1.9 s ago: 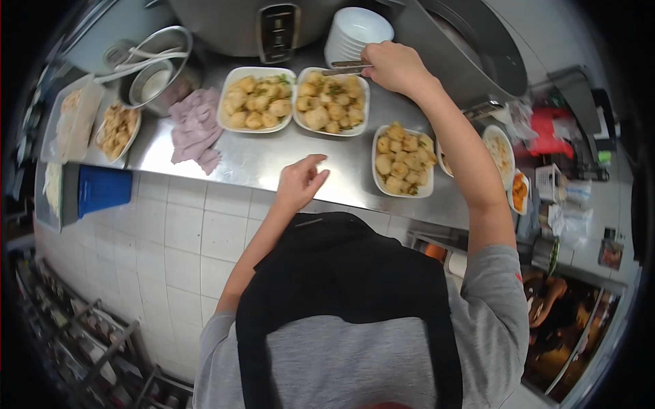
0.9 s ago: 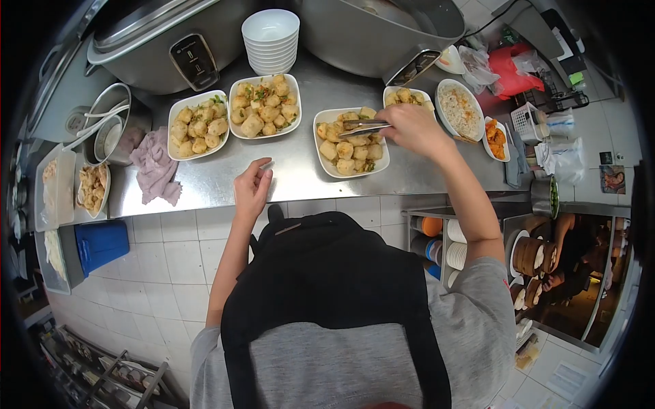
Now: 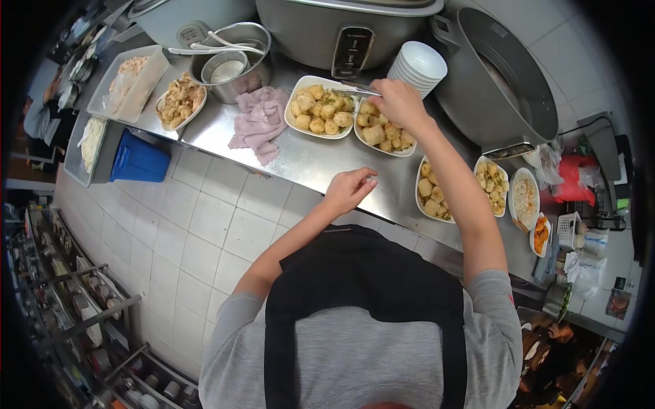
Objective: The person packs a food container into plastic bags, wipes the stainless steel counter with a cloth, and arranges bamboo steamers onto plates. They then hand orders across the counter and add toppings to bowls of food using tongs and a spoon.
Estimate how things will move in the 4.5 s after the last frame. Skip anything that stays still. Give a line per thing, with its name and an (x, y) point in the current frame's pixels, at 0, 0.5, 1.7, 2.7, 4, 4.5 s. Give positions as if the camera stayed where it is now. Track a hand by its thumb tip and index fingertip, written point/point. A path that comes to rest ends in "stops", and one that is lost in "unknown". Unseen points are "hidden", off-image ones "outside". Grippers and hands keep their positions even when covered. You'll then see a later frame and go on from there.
metal tongs: (358, 90) (421, 96) (426, 125) (430, 112) (225, 59) hidden
left hand: (374, 179)/(374, 173) (374, 179)/(376, 173) (374, 176)/(377, 175) (374, 176)/(375, 172) (296, 134)/(301, 124) (368, 176)/(373, 173)
right hand: (374, 96)/(378, 90) (435, 98)/(437, 92) (439, 139)/(438, 135) (443, 122)/(448, 121) (247, 63)/(244, 61) (485, 154)/(489, 148)

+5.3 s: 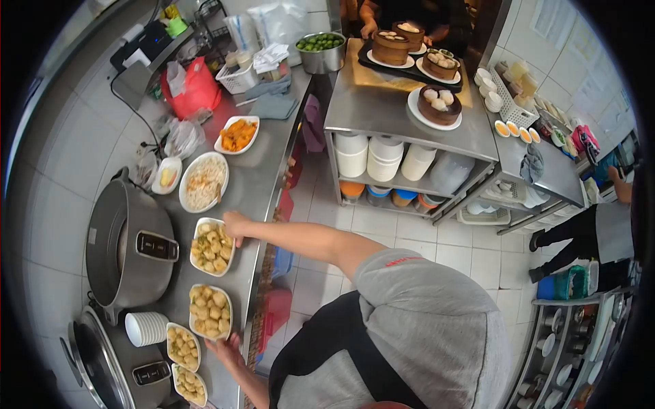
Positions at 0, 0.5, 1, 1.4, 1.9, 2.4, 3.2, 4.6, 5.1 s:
white square bowl of fried balls with green garnish: (189, 385) (189, 385) (189, 385) (189, 385) (189, 385) (189, 385) (191, 382) (327, 158) (362, 103)
white square bowl of fried balls: (183, 348) (183, 348) (183, 348) (183, 348) (183, 348) (183, 348) (183, 345) (459, 153) (458, 122)
white square bowl of fried balls: (210, 312) (284, 195) (346, 103) (365, 94) stops
white square bowl of fried balls: (212, 246) (365, 150) (400, 107) (411, 101) stops
left hand: (220, 330)/(204, 330) (277, 222)/(263, 208) (328, 116)/(323, 102) (345, 101)/(341, 91) (351, 141)/(334, 126) (283, 256)/(265, 248) (203, 390)/(205, 386) (315, 178)/(308, 168) (346, 117)/(339, 108)
right hand: (229, 228)/(231, 230) (392, 144)/(386, 144) (424, 117)/(419, 113) (433, 113)/(431, 109) (411, 133)/(400, 136) (300, 227)/(290, 238) (188, 342)/(186, 339) (477, 169)/(471, 158) (475, 130)/(471, 129)

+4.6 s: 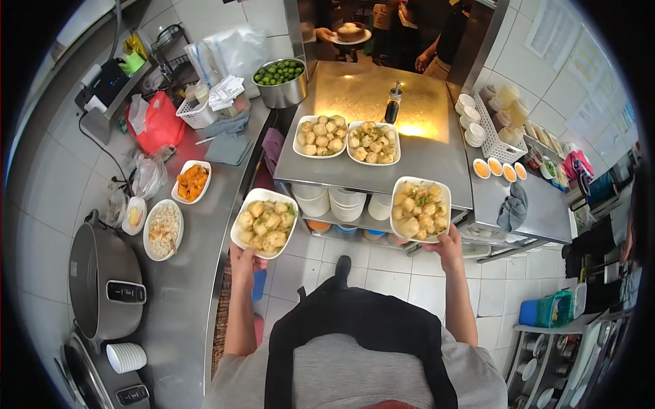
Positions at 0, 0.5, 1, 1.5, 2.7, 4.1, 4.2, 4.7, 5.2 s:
white square bowl of fried balls with green garnish: (265, 224) (306, 160) (281, 174) (231, 189) (264, 135) (534, 190) (542, 197) (549, 192) (546, 192)
white square bowl of fried balls: (421, 210) (428, 165) (421, 161) stops
dark sauce bottle with metal spout: (393, 105) (393, 105) (393, 106) (240, 78) (199, 64) hidden hidden hidden hidden
grey cloth: (513, 208) (513, 208) (513, 208) (513, 208) (513, 208) (549, 210) (553, 212) stops
left hand: (253, 245)/(249, 231) (286, 177)/(282, 162) (270, 199)/(258, 185) (227, 217)/(212, 208) (246, 152)/(244, 139) (514, 194)/(512, 181) (524, 202)/(521, 188) (536, 199)/(525, 186) (529, 193)/(525, 182)
right hand: (439, 232)/(435, 216) (445, 178)/(442, 174) (388, 104)/(399, 88) (234, 77)/(237, 60) (298, 55)/(293, 46) (552, 209)/(553, 201) (556, 206)/(557, 201) (547, 140)/(547, 139) (544, 129)/(544, 129)

